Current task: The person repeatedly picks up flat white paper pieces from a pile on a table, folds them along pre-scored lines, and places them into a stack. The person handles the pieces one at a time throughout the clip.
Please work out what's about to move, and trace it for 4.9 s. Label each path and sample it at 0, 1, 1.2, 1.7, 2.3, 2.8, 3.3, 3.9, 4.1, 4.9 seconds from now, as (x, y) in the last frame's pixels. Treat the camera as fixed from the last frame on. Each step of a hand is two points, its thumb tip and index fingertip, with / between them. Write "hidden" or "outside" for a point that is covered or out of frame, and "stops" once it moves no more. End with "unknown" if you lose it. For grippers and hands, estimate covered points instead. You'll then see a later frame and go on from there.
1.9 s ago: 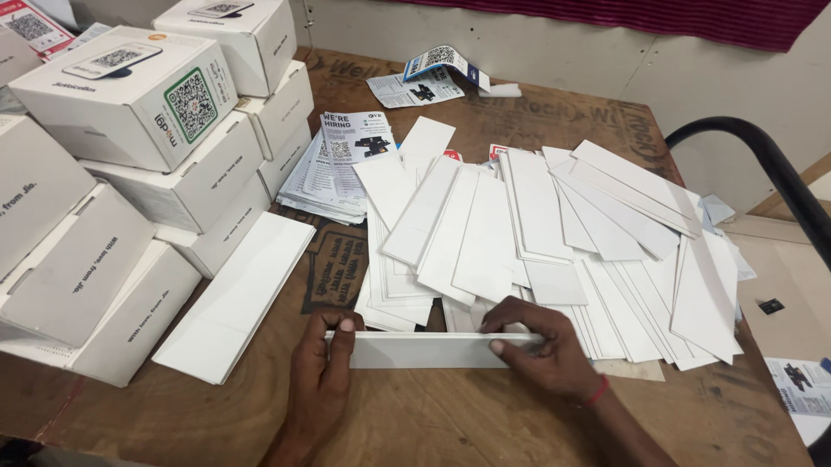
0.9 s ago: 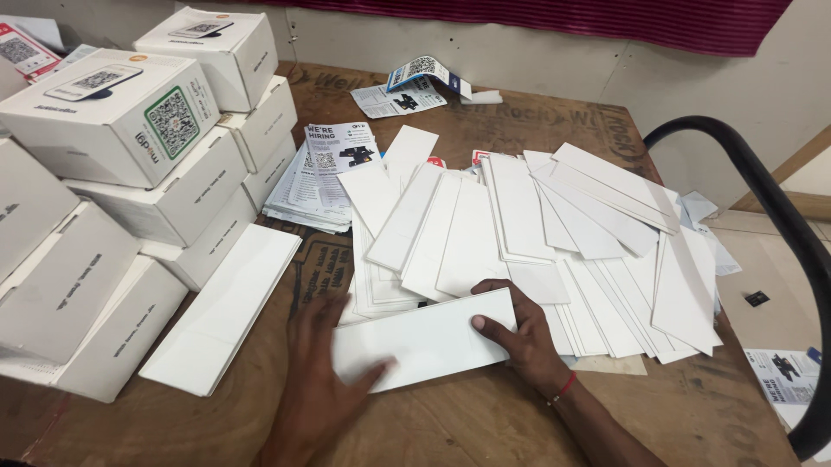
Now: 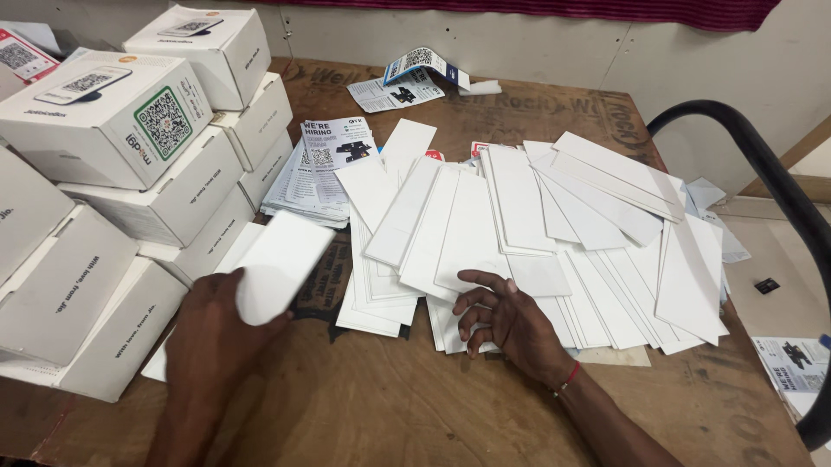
bunch of white paper strips: (274, 270) (229, 289) (231, 291) (210, 302) (214, 300) (227, 290) stops
bunch of white paper strips: hidden hidden hidden hidden hidden hidden (451, 225) (426, 230) (415, 220) (466, 318)
left hand: (288, 323)/(235, 277) (267, 308)/(219, 286) (268, 307)/(221, 294) (310, 260)/(288, 226) (299, 241)/(298, 225) (431, 271)/(403, 246) (423, 266)/(401, 236) (392, 260)/(373, 239) (369, 235)/(360, 215) (413, 304)/(398, 298)
right hand: (511, 280)/(458, 278) (505, 282)/(456, 284) (509, 281)/(458, 283) (507, 279)/(455, 286) (507, 279)/(457, 285) (499, 293)/(471, 304) (464, 300)/(459, 277) (464, 308)/(444, 299) (486, 282)/(468, 264) (524, 328)/(513, 313)

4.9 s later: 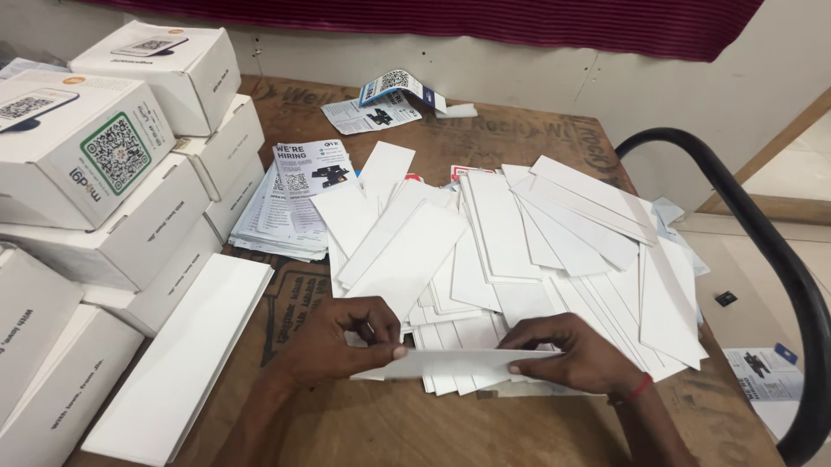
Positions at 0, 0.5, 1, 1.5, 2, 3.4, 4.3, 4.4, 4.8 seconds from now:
bunch of white paper strips: (454, 365) (441, 385) (432, 376) (444, 321) (443, 354) (474, 280) (459, 278) (457, 283) (462, 290)
left hand: (398, 353)/(382, 347) (396, 320)/(359, 269) (351, 275)/(331, 256) (367, 293)/(379, 294) (392, 356)/(387, 347) (370, 280)/(353, 246) (344, 253)/(345, 231) (351, 256)/(347, 230) (377, 280)/(388, 263)
right hand: (515, 371)/(502, 354) (496, 379)/(494, 364) (492, 375)/(489, 355) (499, 333)/(508, 315) (498, 344)/(512, 325) (516, 304)/(537, 280) (504, 300)/(523, 268) (501, 300)/(521, 269) (504, 294)/(538, 252)

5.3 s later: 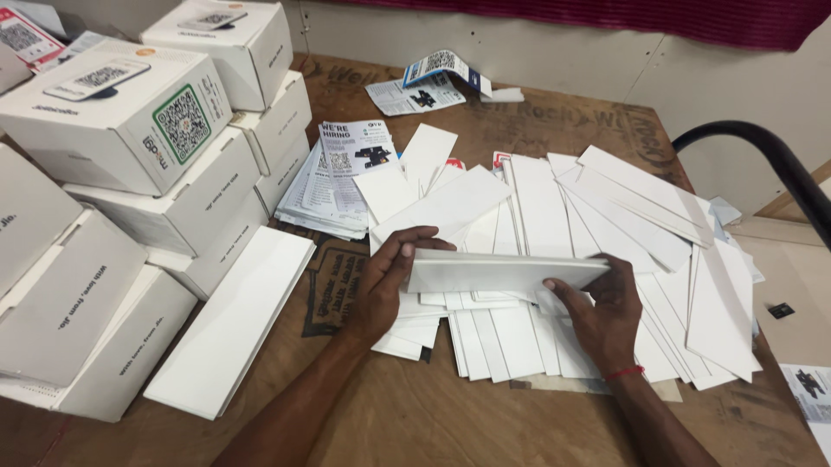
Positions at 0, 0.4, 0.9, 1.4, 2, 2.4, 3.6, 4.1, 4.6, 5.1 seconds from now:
bunch of white paper strips: (504, 272) (509, 277) (505, 276) (488, 282) (464, 298) (522, 321) (568, 246) (557, 255) (573, 271) (495, 310)
left hand: (409, 243)/(437, 233) (432, 261)/(443, 241) (451, 273)/(441, 237) (416, 244)/(418, 230) (474, 341)/(422, 218) (443, 286)/(409, 204) (408, 237)/(387, 219) (508, 332)/(503, 277) (530, 378)/(526, 303) (521, 388)/(505, 266)
right hand: (552, 282)/(590, 255) (544, 289)/(586, 246) (549, 287)/(571, 268) (543, 336)/(533, 309) (481, 365)/(500, 320) (502, 346)/(520, 298) (544, 306)/(514, 287) (535, 320)/(539, 271) (509, 344)/(529, 269) (483, 381)/(486, 291)

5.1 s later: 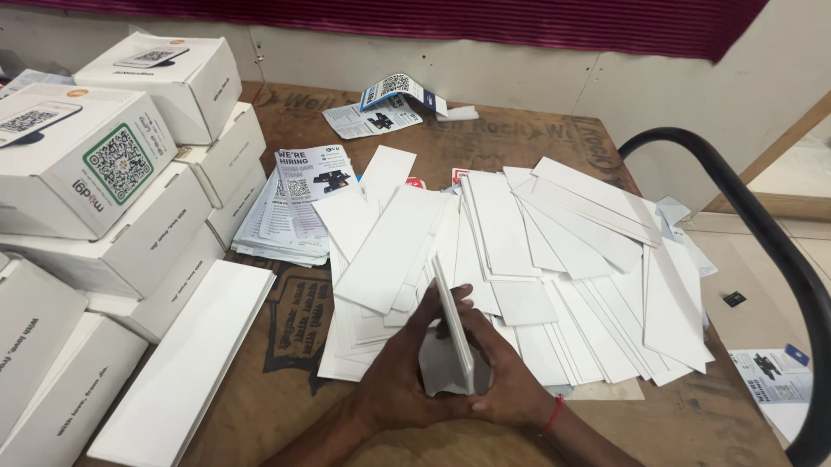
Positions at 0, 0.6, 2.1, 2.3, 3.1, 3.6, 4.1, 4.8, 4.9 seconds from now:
bunch of white paper strips: (452, 331) (524, 279) (571, 316) (486, 292) (503, 286) (567, 285) (568, 308) (475, 323) (469, 322)
left hand: (480, 410)/(457, 286) (398, 298)/(354, 260) (466, 370)/(456, 304) (421, 305)/(400, 255) (387, 283)/(359, 256) (481, 378)/(481, 312) (487, 386)/(497, 334) (476, 412)/(450, 287) (476, 407)/(443, 283)
right hand: (446, 405)/(444, 312) (469, 358)/(467, 296) (468, 364)/(495, 287) (459, 364)/(470, 306) (457, 363)/(466, 306) (500, 352)/(488, 285) (469, 374)/(486, 282) (451, 403)/(449, 328) (453, 411)/(443, 332)

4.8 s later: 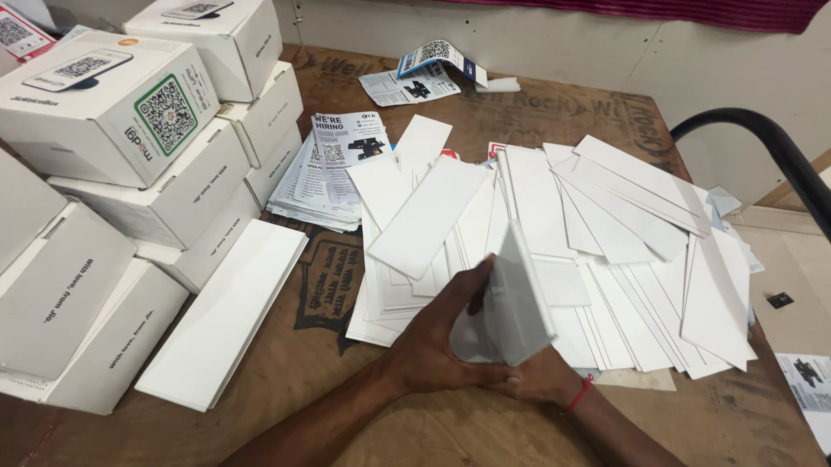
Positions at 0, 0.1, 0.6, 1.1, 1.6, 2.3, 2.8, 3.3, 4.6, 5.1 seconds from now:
bunch of white paper strips: (509, 301) (503, 299) (464, 318) (517, 296) (441, 247) (239, 296) (244, 294) (232, 314) stops
left hand: (506, 387)/(487, 262) (507, 382)/(480, 257) (501, 393)/(468, 290) (529, 388)/(481, 258) (421, 330)/(380, 246) (261, 328)/(220, 291) (268, 323)/(220, 282) (321, 254)/(311, 224) (463, 279)/(425, 224) (429, 263)/(398, 225)
right hand: (477, 377)/(480, 304) (478, 385)/(473, 308) (462, 379)/(471, 291) (481, 371)/(484, 310) (530, 342)/(502, 265) (515, 322)/(484, 276) (515, 320)/(484, 277) (516, 320)/(484, 278) (530, 295)/(491, 272) (534, 293)/(490, 273)

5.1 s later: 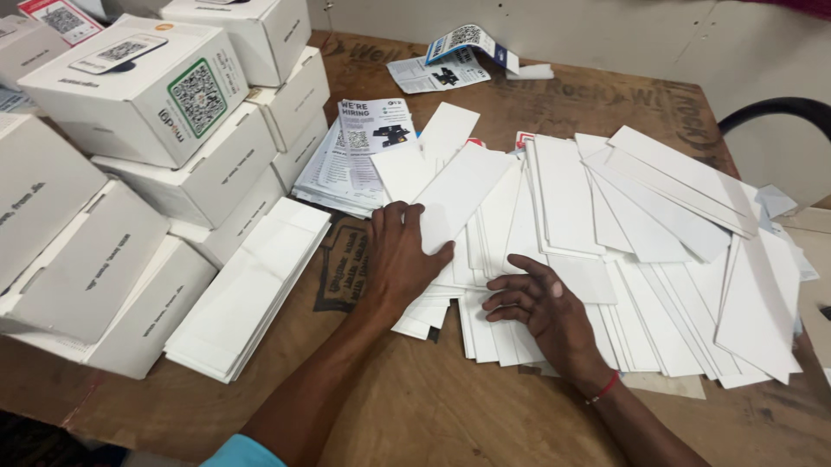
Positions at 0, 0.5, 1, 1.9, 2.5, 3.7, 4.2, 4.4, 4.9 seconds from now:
bunch of white paper strips: (457, 201) (472, 205) (539, 246) (542, 291) (546, 275) (526, 246) (564, 290) (583, 287) (573, 281)
left hand: (448, 248)/(418, 208) (452, 258)/(420, 192) (470, 251)/(477, 236) (424, 213)/(408, 196) (478, 268)/(479, 257) (451, 228)/(451, 224) (500, 287)/(497, 245) (508, 338)/(509, 248) (456, 250)/(392, 203)
right hand: (555, 282)/(510, 261) (554, 279)/(508, 258) (549, 280)/(530, 261) (536, 291)/(538, 276) (573, 276)/(558, 258) (583, 275)/(588, 243) (559, 312)/(556, 245) (577, 308)/(563, 248) (569, 299)/(551, 249)

